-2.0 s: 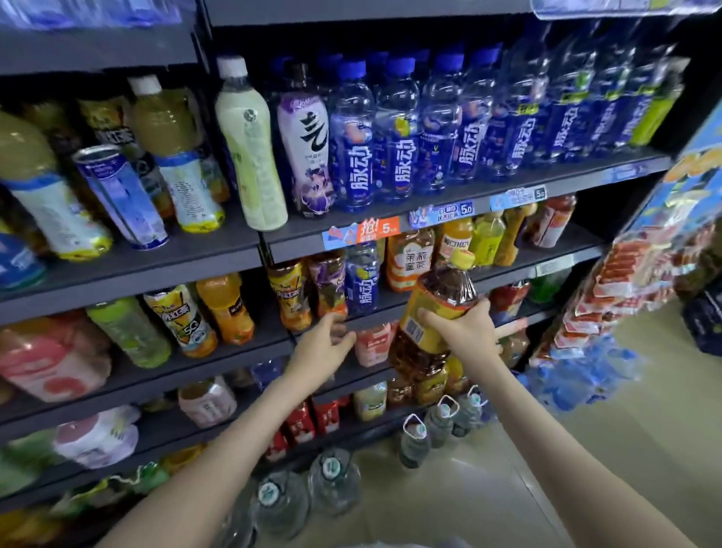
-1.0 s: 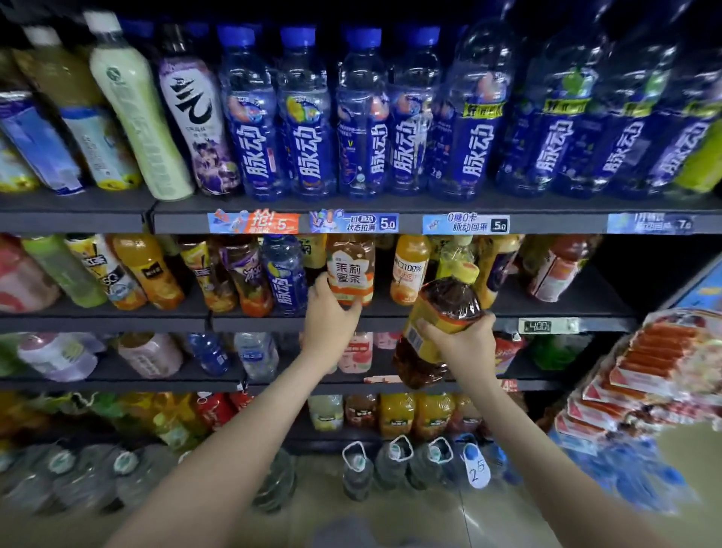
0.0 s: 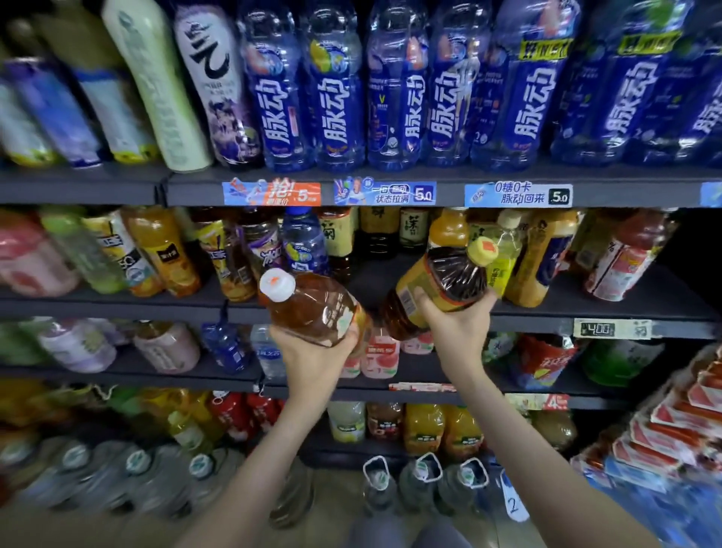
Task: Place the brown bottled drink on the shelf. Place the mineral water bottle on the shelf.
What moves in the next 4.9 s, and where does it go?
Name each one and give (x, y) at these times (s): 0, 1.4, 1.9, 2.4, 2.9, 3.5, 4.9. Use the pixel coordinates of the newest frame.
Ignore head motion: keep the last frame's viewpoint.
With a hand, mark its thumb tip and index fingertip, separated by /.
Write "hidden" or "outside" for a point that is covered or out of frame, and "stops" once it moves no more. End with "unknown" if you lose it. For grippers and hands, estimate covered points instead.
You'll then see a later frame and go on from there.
dark tea bottle with yellow label and cap: (438, 288) (370, 246) stops
brown jasmine tea bottle with white cap: (316, 310) (395, 356) (471, 370) (453, 351) (455, 361) stops
left hand: (355, 328)/(292, 311) (422, 390)/(371, 348) (470, 382)/(456, 349) (450, 359)/(438, 349) (395, 416)/(387, 399) outside outside
right hand: (416, 290)/(469, 278) (393, 380)/(410, 342) (457, 388)/(484, 360) (469, 357)/(476, 333) (424, 422)/(425, 408) (150, 435)/(162, 428) outside

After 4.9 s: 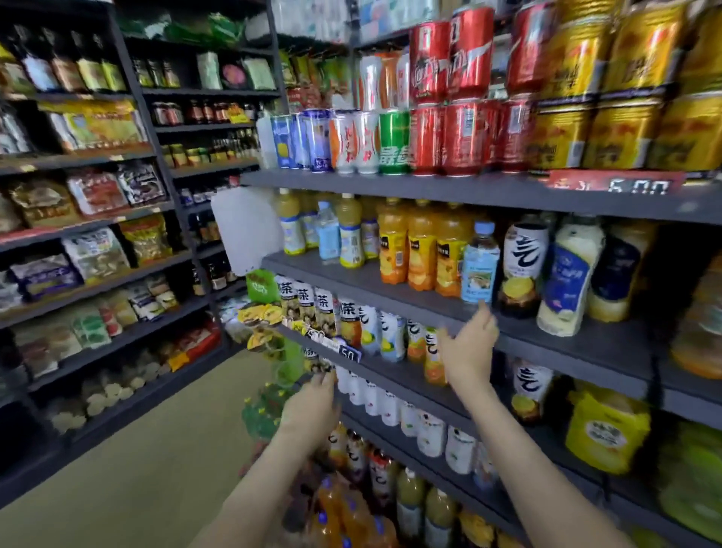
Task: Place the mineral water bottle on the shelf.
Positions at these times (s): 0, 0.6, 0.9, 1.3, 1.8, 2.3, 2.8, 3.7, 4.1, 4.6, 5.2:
water bottle with light blue label: (327, 232) (327, 232) (327, 230) (325, 233) (389, 291) outside hidden hidden hidden hidden hidden
left hand: (337, 394)/(332, 372) (336, 258)/(325, 244) (326, 248)/(309, 234) (330, 247)/(320, 239) (373, 312)/(384, 276) (680, 428)/(665, 312) unknown
right hand: (445, 322)/(481, 302) (450, 276)/(499, 274) (427, 276)/(465, 278) (359, 271)/(374, 263) (372, 300)/(377, 288) (632, 354)/outside unknown

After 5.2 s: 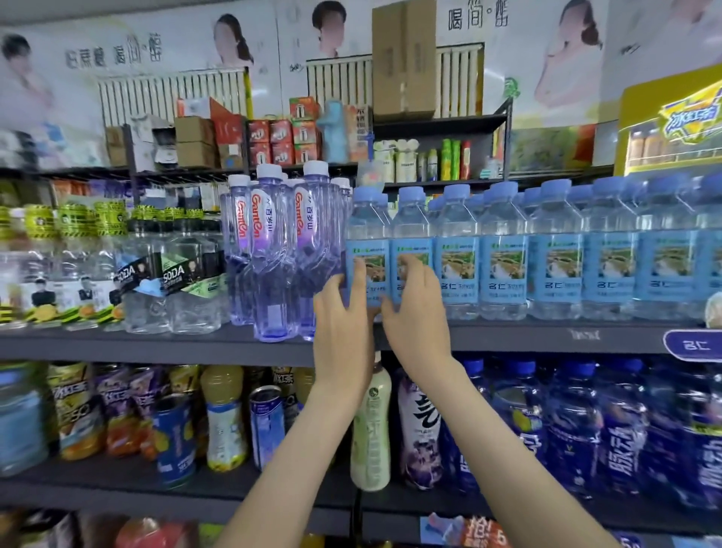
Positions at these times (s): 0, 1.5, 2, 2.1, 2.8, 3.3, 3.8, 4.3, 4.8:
left hand: (361, 322)/(355, 262) (377, 314)/(357, 280) (173, 476)/(174, 442) (88, 501)/(94, 463) outside outside outside outside outside
right hand: (387, 293)/(400, 253) (396, 346)/(400, 303) (196, 473)/(206, 431) (131, 496)/(142, 450) outside outside outside outside outside

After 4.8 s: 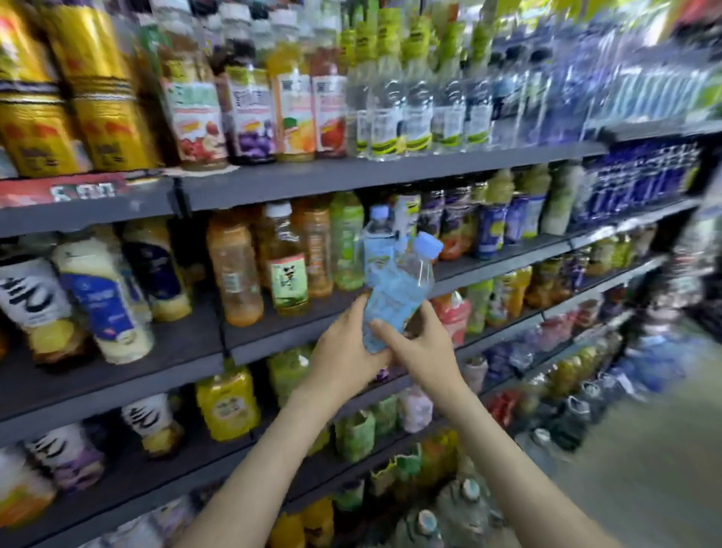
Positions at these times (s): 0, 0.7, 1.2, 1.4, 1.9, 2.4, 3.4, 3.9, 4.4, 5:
water bottle with light blue label: (399, 294) (648, 165) outside outside outside (705, 83) hidden hidden hidden hidden
left hand: (394, 339)/(375, 292) (623, 193)/(620, 166) (714, 145)/(713, 135) (715, 119)/(717, 108) (691, 103)/(706, 73) (696, 102)/(705, 71) (681, 165)/(659, 161) (640, 253)/(619, 240) (482, 310)/(458, 301) (376, 297)/(356, 278)
right hand: (374, 320)/(391, 293) (628, 181)/(637, 174) outside outside (715, 81)/outside (696, 93)/(696, 93) (677, 167)/(672, 158) (634, 236)/(621, 226) (455, 271)/(439, 251) (379, 269)/(383, 257)

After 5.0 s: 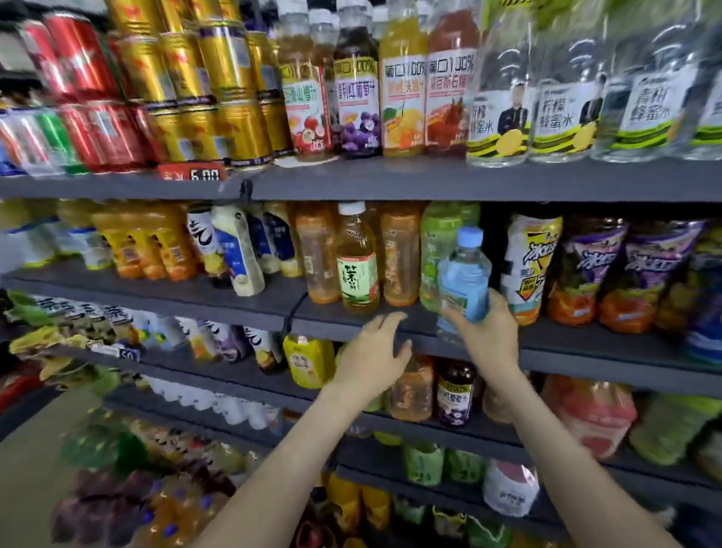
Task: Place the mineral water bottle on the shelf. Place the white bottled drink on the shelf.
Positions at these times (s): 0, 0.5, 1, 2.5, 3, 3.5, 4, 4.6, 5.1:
water bottle with light blue label: (463, 286) (608, 344) outside hidden hidden hidden hidden hidden hidden
left hand: (411, 334)/(405, 304) (600, 403)/(581, 320) outside unknown
right hand: (444, 303)/(469, 290) (574, 371)/(577, 357) outside unknown

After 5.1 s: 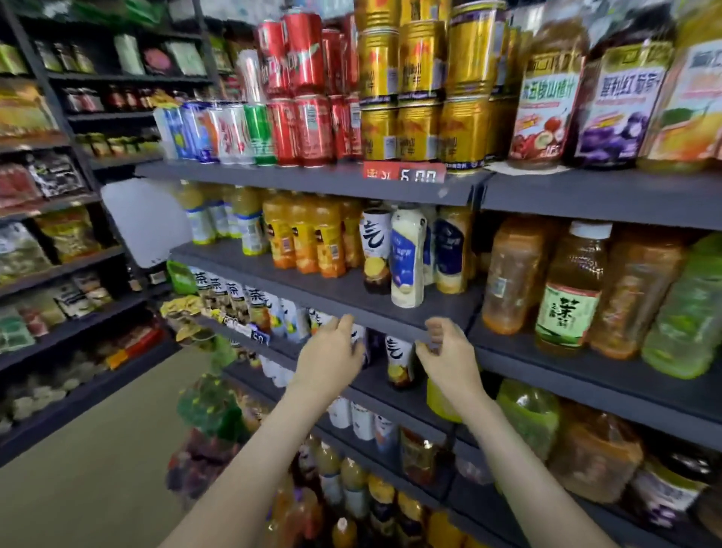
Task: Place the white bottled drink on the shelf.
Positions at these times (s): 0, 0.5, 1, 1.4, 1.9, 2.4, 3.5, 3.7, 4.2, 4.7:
dark drink bottle with white label and black cap: (376, 246) (376, 240) (360, 261) (324, 344) (362, 369) (388, 403) (471, 456) (467, 453) (444, 377) (409, 360)
yellow honey pomelo drink bottle: (442, 398) (442, 398) (442, 398) (442, 398) (442, 398) (442, 398) (457, 378) (436, 384) (354, 382) (327, 357)
left hand: (359, 331)/(351, 306) (376, 268)/(362, 244) (361, 281)/(352, 249) (306, 344)/(320, 312) (300, 359)/(305, 339) (362, 379)/(363, 360) (454, 404)/(442, 362) (433, 412)/(416, 366) (354, 407)/(344, 365) (319, 378)/(322, 351)
right hand: (420, 338)/(425, 320) (380, 287)/(380, 277) (349, 296)/(369, 284) (303, 351)/(316, 327) (340, 372)/(361, 369) (364, 396)/(382, 395) (437, 442)/(459, 439) (430, 433)/(456, 438) (424, 383)/(443, 380) (387, 374)/(402, 373)

